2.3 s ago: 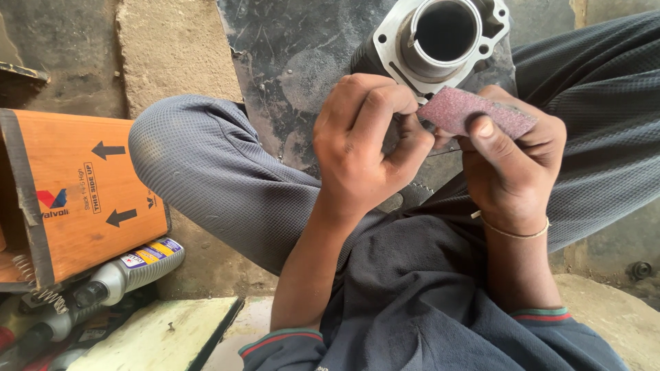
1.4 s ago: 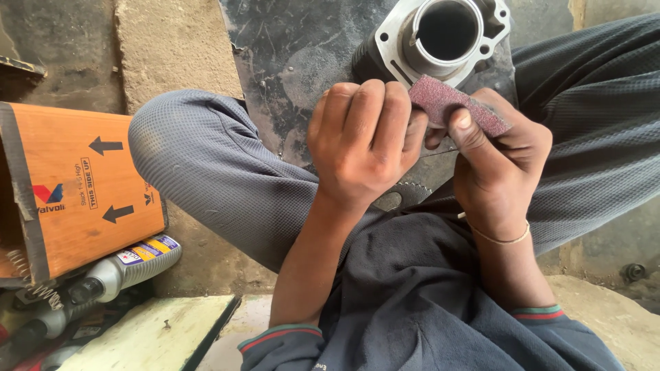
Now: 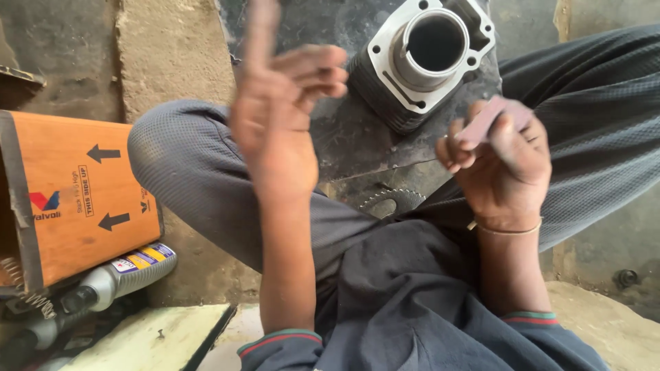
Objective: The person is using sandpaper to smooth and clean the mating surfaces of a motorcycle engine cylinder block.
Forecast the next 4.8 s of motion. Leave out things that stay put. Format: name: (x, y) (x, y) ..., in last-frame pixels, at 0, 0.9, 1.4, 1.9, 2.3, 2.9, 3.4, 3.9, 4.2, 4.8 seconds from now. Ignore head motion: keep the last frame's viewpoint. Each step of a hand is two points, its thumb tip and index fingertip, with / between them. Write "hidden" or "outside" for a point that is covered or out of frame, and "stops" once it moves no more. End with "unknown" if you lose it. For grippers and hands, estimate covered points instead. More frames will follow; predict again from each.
maroon sandpaper piece with green backing: (493, 121) (473, 161) (506, 94) (390, 30) (386, 30) hidden hidden (396, 50) (397, 53) (421, 78)
left hand: (259, 90)/(267, 4) (465, 188)/(473, 137) (384, 84)/(362, 38) (407, 99)/(357, 17) (397, 100)/(365, 18) (390, 97)/(363, 21) (375, 81)/(359, 16) (378, 95)/(367, 21) (397, 105)/(360, 22) (394, 105)/(366, 22)
right hand: (513, 122)/(482, 147) (504, 153)/(464, 161) (506, 90)/(499, 79) (394, 71)/(397, 28) (376, 84)/(402, 18) (373, 88)/(392, 30) (370, 84)/(379, 33) (385, 101)/(402, 46) (393, 96)/(407, 44) (393, 102)/(416, 45)

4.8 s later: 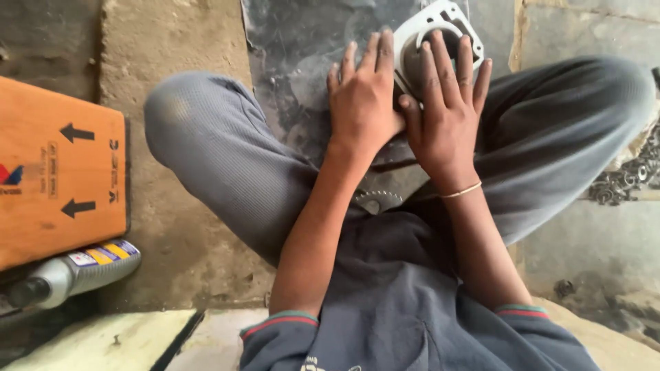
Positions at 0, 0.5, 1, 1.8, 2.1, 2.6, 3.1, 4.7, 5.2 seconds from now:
maroon sandpaper piece with green backing: (431, 74) (444, 93) (488, 87) (479, 96) (477, 96) (480, 107) (484, 105) hidden hidden
left hand: (399, 102)/(385, 27) (416, 117)/(379, 35) (417, 123)/(377, 33) (423, 113)/(399, 45) (417, 101)/(396, 45) (425, 96)/(409, 44) (429, 96)/(411, 53) unknown
right hand: (406, 94)/(429, 48) (428, 94)/(447, 57) (505, 89)/(506, 74) (476, 109)/(484, 98) (471, 108)/(482, 92) (474, 119)/(486, 102) (477, 119)/(486, 103) unknown

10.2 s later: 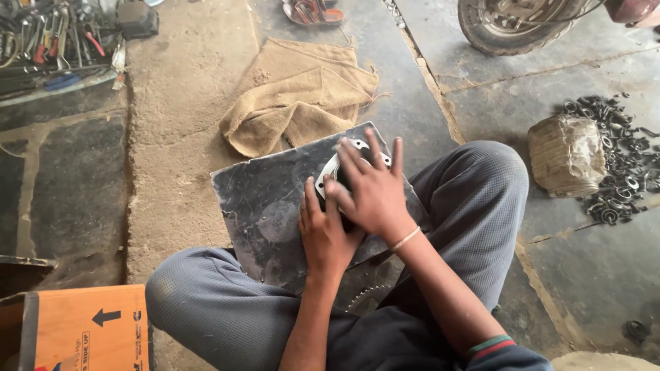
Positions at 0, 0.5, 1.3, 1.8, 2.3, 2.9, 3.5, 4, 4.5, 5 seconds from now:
left hand: (368, 214)/(324, 174) (368, 211)/(325, 172) (372, 208)/(341, 180) (376, 213)/(348, 177) (371, 213)/(341, 178) (372, 205)/(330, 170) (375, 205)/(331, 169) (370, 200)/(327, 164) (373, 200)/(327, 163) (377, 203)/(330, 164)
right hand: (330, 187)/(336, 147) (339, 182)/(342, 142) (340, 187)/(349, 142) (341, 183)/(354, 141) (333, 188)/(346, 145) (330, 177)/(339, 140) (328, 174)/(336, 139) (336, 181)/(340, 144) (344, 186)/(346, 158) (349, 172)/(354, 143)

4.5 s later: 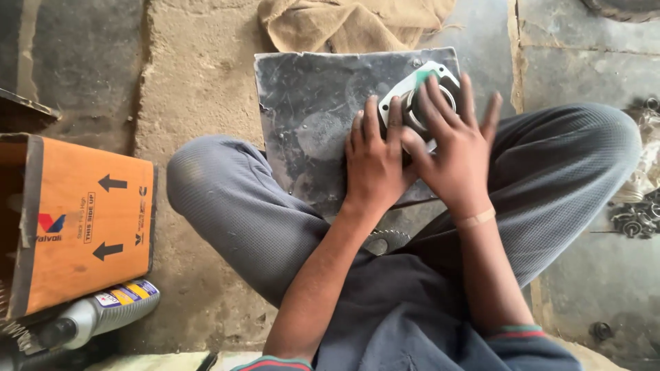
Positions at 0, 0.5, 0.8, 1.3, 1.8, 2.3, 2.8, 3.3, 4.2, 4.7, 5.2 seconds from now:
maroon sandpaper piece with green backing: (425, 78) hidden hidden hidden (408, 133) (418, 144) (425, 133) (434, 126) (525, 103) (503, 101) (495, 112)
left hand: (427, 157)/(394, 98) (432, 160)/(397, 100) (431, 162)/(394, 98) (432, 171)/(382, 103) (426, 173)/(388, 108) (429, 166)/(395, 108) (431, 159)/(400, 105) (432, 162)/(401, 107) (444, 164)/(401, 104) stops
right hand: (408, 131)/(419, 98) (418, 116)/(435, 82) (402, 127)/(434, 74) (477, 125)/(470, 117) (465, 142)/(464, 142) (414, 178)/(438, 162) (401, 175)/(435, 153) (417, 167)/(443, 146) (612, 178)/(534, 111) (604, 171)/(525, 107) (593, 182)/(519, 123)

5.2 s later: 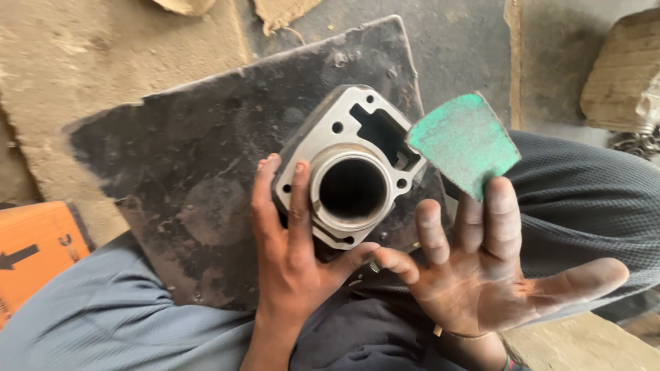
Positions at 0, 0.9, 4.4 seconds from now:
maroon sandpaper piece with green backing: (464, 142) (430, 282) hidden
left hand: (379, 250)/(298, 165) outside/(266, 278) unknown
right hand: (603, 271)/(499, 186) (595, 310)/(481, 274) outside/(602, 323)

